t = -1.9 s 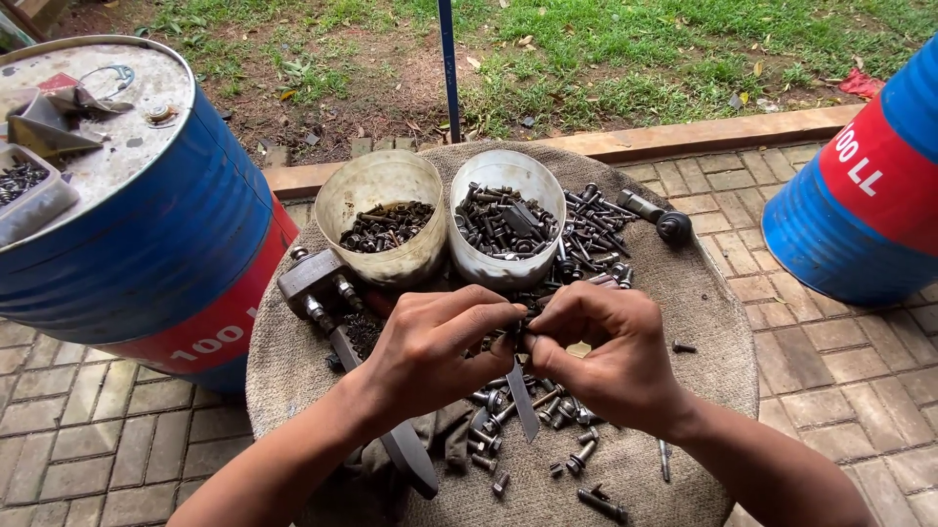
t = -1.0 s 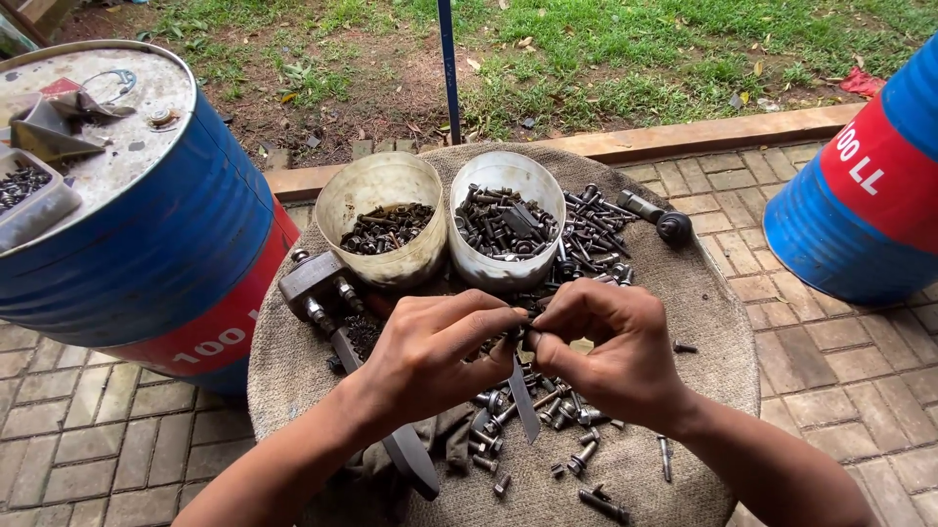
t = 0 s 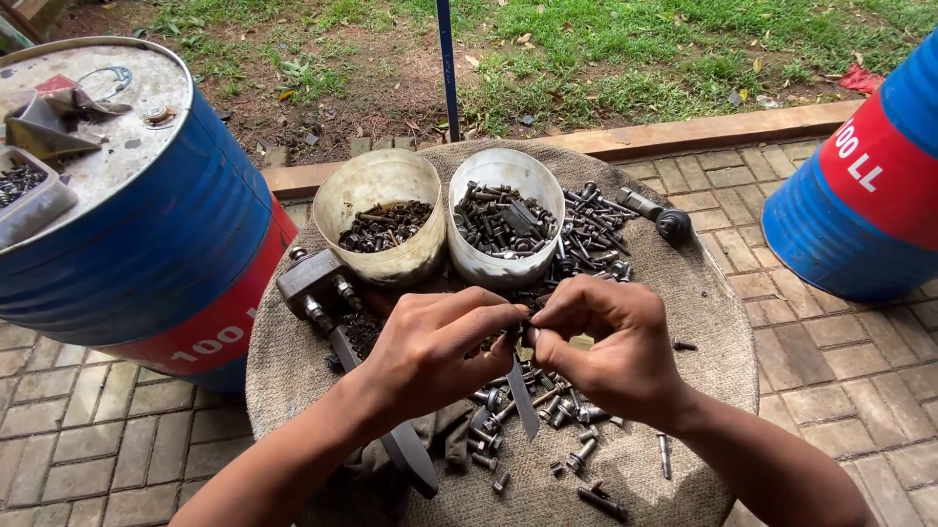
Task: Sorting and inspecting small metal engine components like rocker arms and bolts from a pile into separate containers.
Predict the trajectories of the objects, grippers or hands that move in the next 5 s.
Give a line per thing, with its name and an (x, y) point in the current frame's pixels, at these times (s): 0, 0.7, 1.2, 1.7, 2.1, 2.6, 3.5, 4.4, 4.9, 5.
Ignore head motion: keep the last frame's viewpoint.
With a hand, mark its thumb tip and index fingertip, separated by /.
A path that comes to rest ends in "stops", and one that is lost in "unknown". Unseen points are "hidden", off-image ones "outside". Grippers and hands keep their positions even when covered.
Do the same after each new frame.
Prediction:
short steel bolt: (520, 332) (518, 332) (521, 335) (522, 334) (520, 333) (522, 334) (525, 333) (514, 348) (507, 319) (505, 325)
long flat metal blade: (522, 401) (522, 401) (522, 401) (522, 401) (522, 401) (522, 401) (522, 401) (522, 401) (518, 365) (518, 354)
left hand: (510, 323)/(526, 319) (509, 321)/(524, 317) (517, 333)/(524, 312) (517, 331)/(524, 312) (517, 333)/(524, 313) (518, 333)/(525, 313) (523, 344)/(526, 318) (521, 337)/(520, 331) (507, 322)/(514, 312) (506, 334)/(515, 313)
right hand: (527, 332)/(536, 330) (527, 335)/(530, 336) (533, 343)/(537, 340) (532, 341)/(536, 339) (531, 344)/(535, 344) (535, 341)/(538, 339) (537, 342)/(544, 337) (504, 371)/(498, 371) (514, 385)/(527, 359) (520, 381)/(524, 367)

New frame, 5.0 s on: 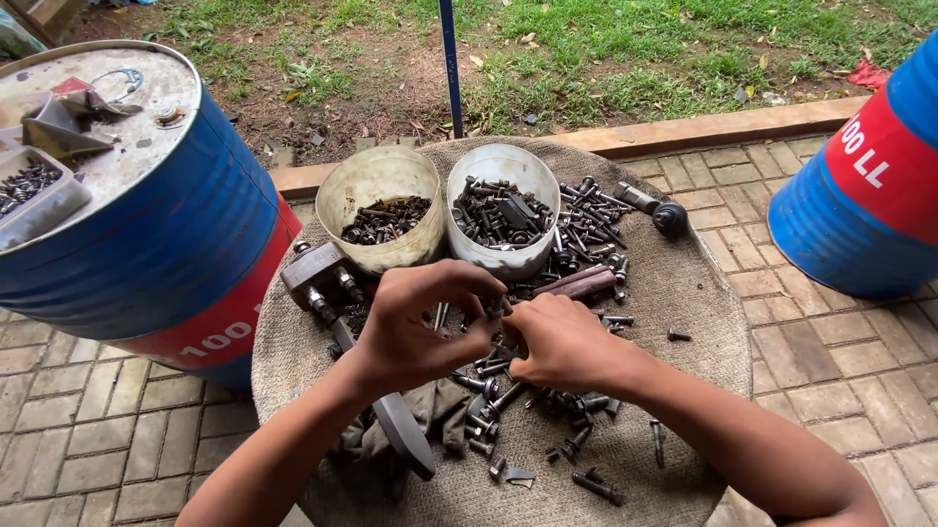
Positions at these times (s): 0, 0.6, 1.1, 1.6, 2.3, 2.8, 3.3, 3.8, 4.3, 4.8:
short steel bolt: (497, 307) (495, 331) (494, 351) (482, 341) (491, 352) (493, 367) (493, 373) (486, 359) (498, 361) (502, 358)
long flat metal blade: (516, 343) (569, 297) (544, 336) (527, 347) (536, 355) (536, 364) (534, 372) (530, 358) (540, 356) (545, 353)
left hand: (498, 317)/(506, 295) (502, 345)/(498, 308) (506, 366)/(495, 333) (496, 353)/(484, 321) (499, 365)/(494, 337) (501, 387)/(497, 355) (503, 385)/(499, 355) (501, 357)/(501, 342) (507, 366)/(505, 342) (505, 372)/(513, 338)
right hand: (517, 369)/(522, 355) (614, 312)/(624, 286) (561, 353)/(586, 357) (533, 367)/(532, 286) (546, 364)/(516, 331) (546, 376)/(513, 338) (544, 388)/(508, 341) (530, 379)/(519, 326) (538, 374)/(528, 324) (546, 371)/(528, 324)

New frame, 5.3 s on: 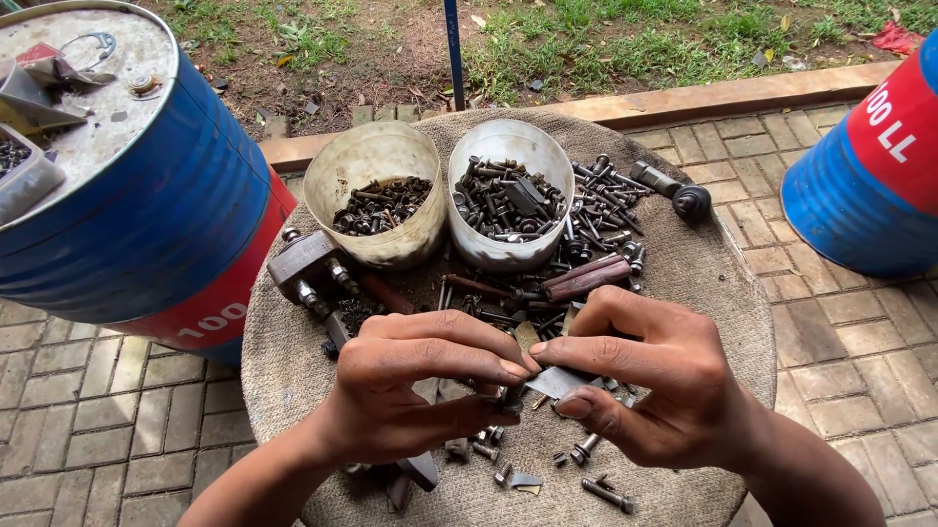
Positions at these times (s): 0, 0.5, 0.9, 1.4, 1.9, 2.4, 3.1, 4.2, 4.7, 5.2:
short steel bolt: (513, 397) (516, 415) (511, 398) (503, 385) (506, 369) (511, 374) (511, 378) (509, 378) (505, 384) (516, 406)
long flat metal blade: (563, 385) (561, 406) (558, 392) (552, 386) (560, 373) (559, 372) (563, 374) (572, 379) (548, 376) (555, 386)
left hand: (514, 418)/(520, 378) (516, 431)/(524, 397) (515, 407)/(522, 378) (523, 385)/(523, 370) (523, 383)/(519, 354) (520, 381)/(522, 358) (523, 382)/(525, 359) (526, 388)/(517, 361) (514, 408)/(508, 367) (515, 433)/(522, 386)
right hand: (567, 407)/(536, 347) (574, 427)/(532, 373) (560, 415)/(535, 354) (549, 405)/(538, 346) (554, 394)/(547, 335) (552, 394)/(549, 337) (554, 395)/(550, 340) (576, 399)/(560, 359) (561, 383)/(526, 364) (559, 394)/(532, 376)

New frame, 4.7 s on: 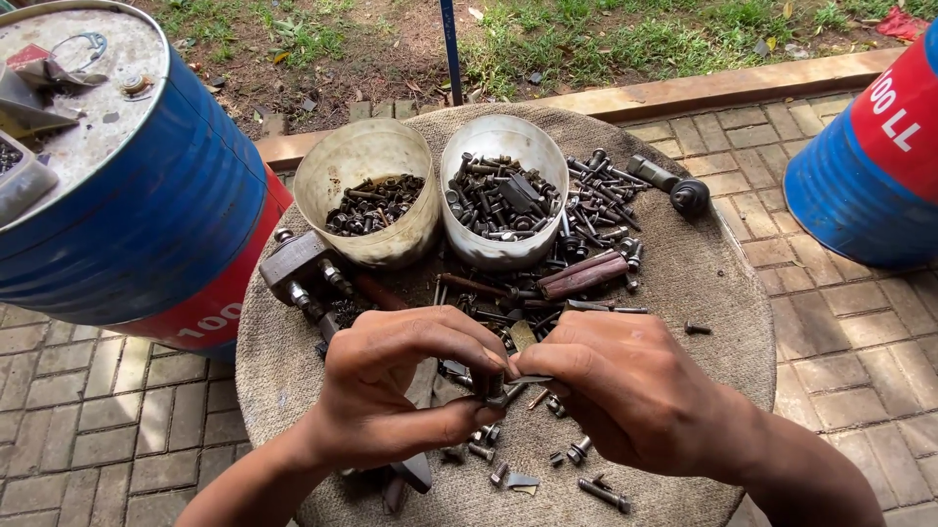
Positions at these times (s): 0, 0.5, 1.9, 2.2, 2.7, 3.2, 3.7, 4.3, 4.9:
short steel bolt: (494, 388) (506, 411) (513, 417) (512, 415) (511, 386) (506, 361) (499, 380) (488, 386) (513, 381)
long flat metal blade: (539, 379) (545, 389) (551, 399) (551, 398) (540, 373) (541, 365) (549, 326) (555, 327) (546, 373)
left hand: (504, 412)/(497, 370) (505, 439)/(511, 390) (507, 440)/(522, 390) (507, 438)/(522, 388) (513, 401)/(518, 361) (513, 374)/(508, 344) (508, 406)/(505, 364) (491, 413)/(493, 368) (511, 389)/(518, 361)
right hand: (552, 386)/(516, 366) (549, 398)/(523, 379) (552, 404)/(531, 394) (554, 404)/(533, 391) (551, 392)/(534, 366) (548, 372)/(531, 357) (561, 338)/(549, 336) (564, 326)/(559, 271) (506, 405)/(516, 375)

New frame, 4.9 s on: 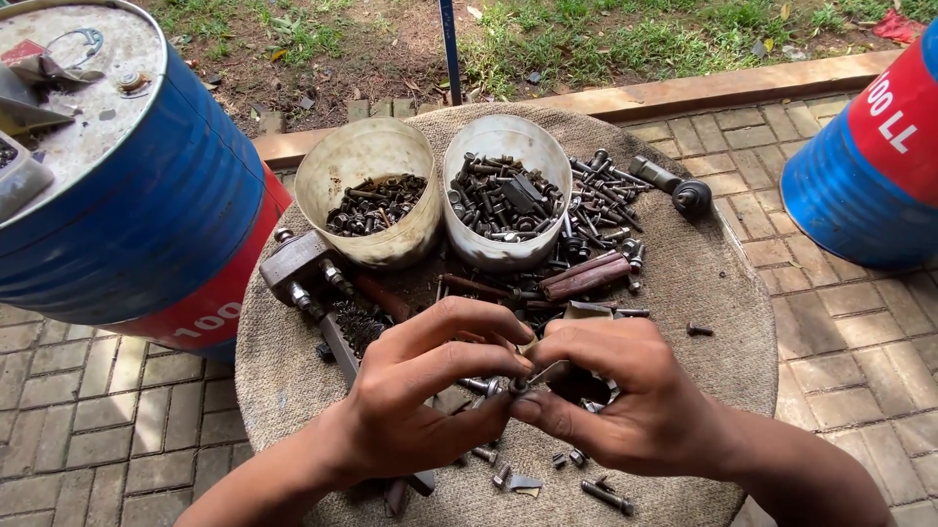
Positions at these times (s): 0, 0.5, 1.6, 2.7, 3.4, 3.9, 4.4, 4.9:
short steel bolt: (519, 384) (521, 388) (528, 414) (519, 413) (512, 378) (516, 373) (472, 360) (481, 366)
long flat metal blade: (551, 375) (558, 380) (558, 403) (559, 405) (546, 375) (550, 367) (554, 332) (557, 336)
left hand: (517, 392)/(524, 363) (523, 395)/(521, 365) (531, 441)/(532, 386) (524, 434)/(532, 390) (512, 390)/(519, 356) (509, 384)/(520, 352) (473, 388)/(467, 336) (488, 386)/(480, 345)
right hand: (511, 407)/(521, 377) (539, 409)/(526, 380) (556, 409)/(553, 395) (558, 412)/(552, 385) (548, 384)/(573, 390) (552, 375)/(561, 375) (547, 350)/(550, 291) (566, 357)/(549, 303)

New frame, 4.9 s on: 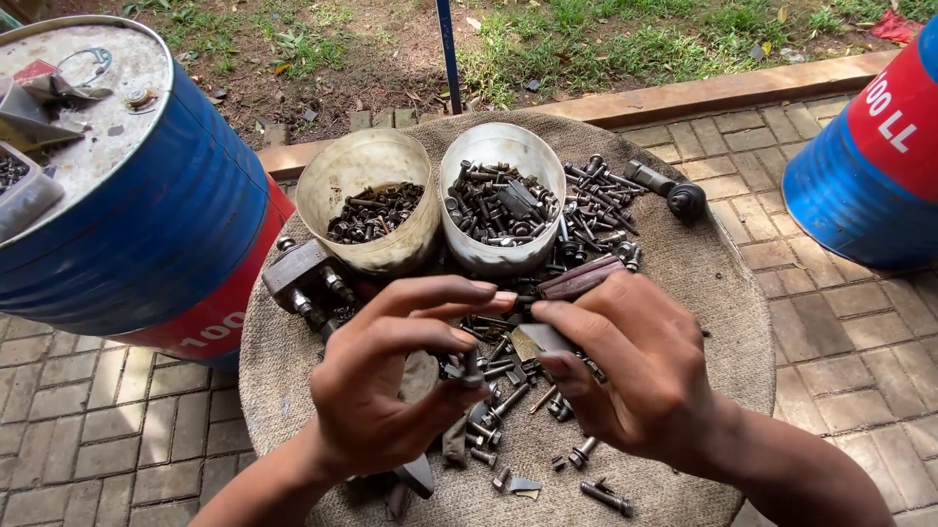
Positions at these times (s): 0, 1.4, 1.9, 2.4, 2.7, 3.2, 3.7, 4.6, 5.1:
short steel bolt: (471, 367) (494, 385) (497, 387) (498, 367) (501, 371) (498, 372) hidden hidden (488, 409)
long flat metal blade: (547, 338) (534, 380) (536, 384) (533, 366) (539, 360) (529, 373) (521, 373) (538, 354) (536, 352)
left hand: (478, 387)/(469, 347) (495, 395)/(498, 365) (499, 398)/(502, 367) (493, 367)/(506, 345) (494, 371)/(502, 353) (494, 368)/(499, 352) (493, 365)/(491, 350) (499, 373)/(493, 354) (497, 426)/(488, 387)
right hand: (555, 358)/(539, 306) (544, 394)/(555, 371) (543, 400)/(555, 372) (543, 361)/(562, 360) (550, 359)/(568, 359) (536, 379)/(544, 348) (519, 379)/(518, 334) (535, 360)/(540, 320) (550, 359)/(543, 348)

